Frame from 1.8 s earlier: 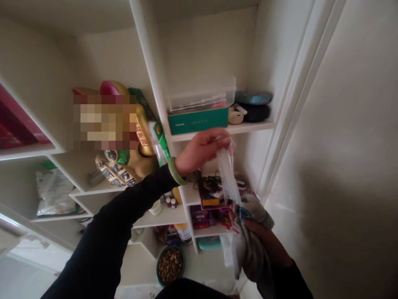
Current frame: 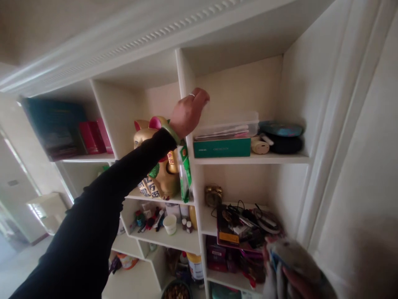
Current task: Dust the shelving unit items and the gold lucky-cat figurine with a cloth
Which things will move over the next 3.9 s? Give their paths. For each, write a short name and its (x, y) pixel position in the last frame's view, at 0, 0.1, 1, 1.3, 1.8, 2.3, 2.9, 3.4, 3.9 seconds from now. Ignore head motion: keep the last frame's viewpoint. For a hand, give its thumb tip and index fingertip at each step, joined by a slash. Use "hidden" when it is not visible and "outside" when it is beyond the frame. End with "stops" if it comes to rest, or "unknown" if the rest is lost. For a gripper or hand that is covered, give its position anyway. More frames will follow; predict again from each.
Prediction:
gray cloth with blue trim: hidden hidden (237, 156) (260, 148) (261, 152) (260, 154) (258, 156) (279, 168) (286, 182)
clear plastic packet: (208, 112) (208, 113) (210, 109) (210, 114) (223, 128) stops
left hand: (205, 100)/(209, 102) (202, 102)/(208, 102) (197, 100)/(207, 98) (189, 107)/(193, 108) (202, 115)/(215, 112) (201, 124)/(208, 124) (206, 134)/(213, 131) (207, 136)/(214, 133) (198, 133)/(204, 137)

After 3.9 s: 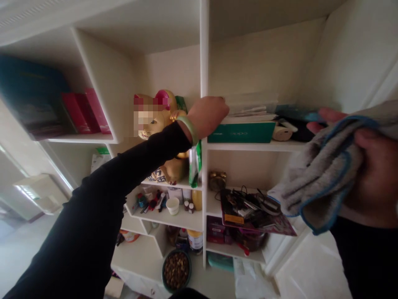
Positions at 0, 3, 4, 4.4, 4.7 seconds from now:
gray cloth with blue trim: (326, 170) (305, 263) (285, 238) (292, 260) (297, 282)
black-handled scissors: hidden (288, 240) (268, 222) stops
left hand: (214, 112)/(219, 117) (232, 218)/(232, 212) (232, 207)/(235, 201) (236, 203)/(246, 197) (241, 197)/(247, 188)
right hand: (352, 128)/(330, 114) (298, 245)/(294, 236) (272, 226)/(279, 226) (282, 242)/(287, 237) (289, 262)/(288, 256)

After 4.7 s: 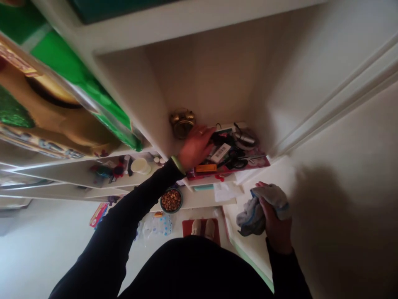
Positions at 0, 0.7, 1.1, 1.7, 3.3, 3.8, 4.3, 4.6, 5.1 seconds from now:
gray cloth with blue trim: (261, 208) (255, 207) (248, 199) (254, 197) (257, 196) (257, 197) (252, 196) (252, 195) (255, 192)
coiled white cable: (245, 138) (245, 138) (248, 134) (249, 132) (248, 146) stops
left hand: (211, 144)/(218, 130) (246, 166)/(243, 148) (238, 141)/(245, 143) (238, 135)/(240, 134) (246, 132)/(239, 133) (240, 119)/(241, 116) (227, 152)/(232, 154) (222, 151)/(231, 156) (221, 160)/(225, 150)
right hand: (257, 195)/(256, 186) (252, 194)/(250, 185) (247, 187)/(247, 185) (252, 184)/(251, 180) (256, 184)/(250, 177) (256, 183)/(251, 177) (250, 184)/(249, 181) (250, 184)/(250, 180) (252, 180)/(255, 177)

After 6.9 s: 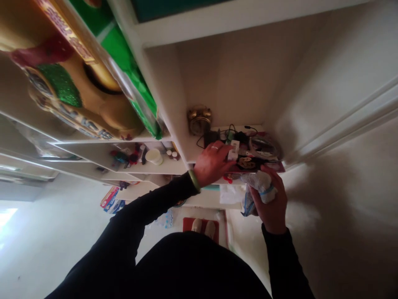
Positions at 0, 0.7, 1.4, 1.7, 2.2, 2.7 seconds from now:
gray cloth with blue trim: (259, 189) (259, 194) (243, 196) (229, 190) stops
left hand: (234, 160)/(231, 150) (210, 157)/(220, 151) (219, 157)/(210, 129) (215, 157)/(211, 129) (204, 151)/(199, 131) unknown
right hand: (248, 185)/(262, 166) (250, 187)/(268, 171) (233, 193)/(243, 177) (220, 189)/(227, 173) stops

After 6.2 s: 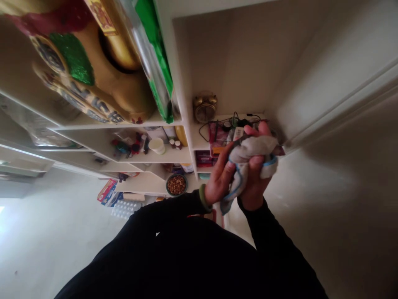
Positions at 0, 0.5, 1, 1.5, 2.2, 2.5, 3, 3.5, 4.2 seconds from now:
gray cloth with blue trim: (246, 162) (240, 178) (260, 191) (242, 178) (221, 179) (214, 179) (216, 184) (247, 159) (253, 153)
black electric shaver: (235, 151) (234, 152) (241, 178) (230, 154) (209, 157) (203, 150) (210, 127) (237, 115) hidden
left hand: (233, 161)/(237, 143) (222, 160)/(230, 145) (246, 194)/(246, 166) (220, 160)/(228, 146) (205, 163)/(215, 150) (208, 152)/(210, 146) (220, 121)/(215, 125) (243, 112)/(238, 108) unknown
right hand: (265, 149)/(262, 120) (233, 176)/(245, 155) (259, 167)/(252, 158) (228, 180)/(243, 163) (210, 176)/(211, 164) (202, 179)/(207, 165) (207, 180)/(210, 172) (246, 144)/(239, 136) (242, 149)/(244, 140)

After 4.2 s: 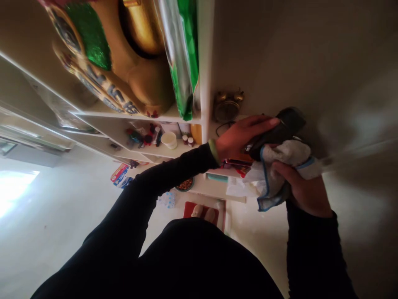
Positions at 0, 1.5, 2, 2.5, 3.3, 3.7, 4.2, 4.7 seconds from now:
gray cloth with blue trim: (281, 168) (257, 153) (272, 184) (292, 222) (287, 200) (290, 191) (285, 188) (280, 184)
right hand: (268, 160)/(271, 149) (236, 141)/(239, 137) unknown

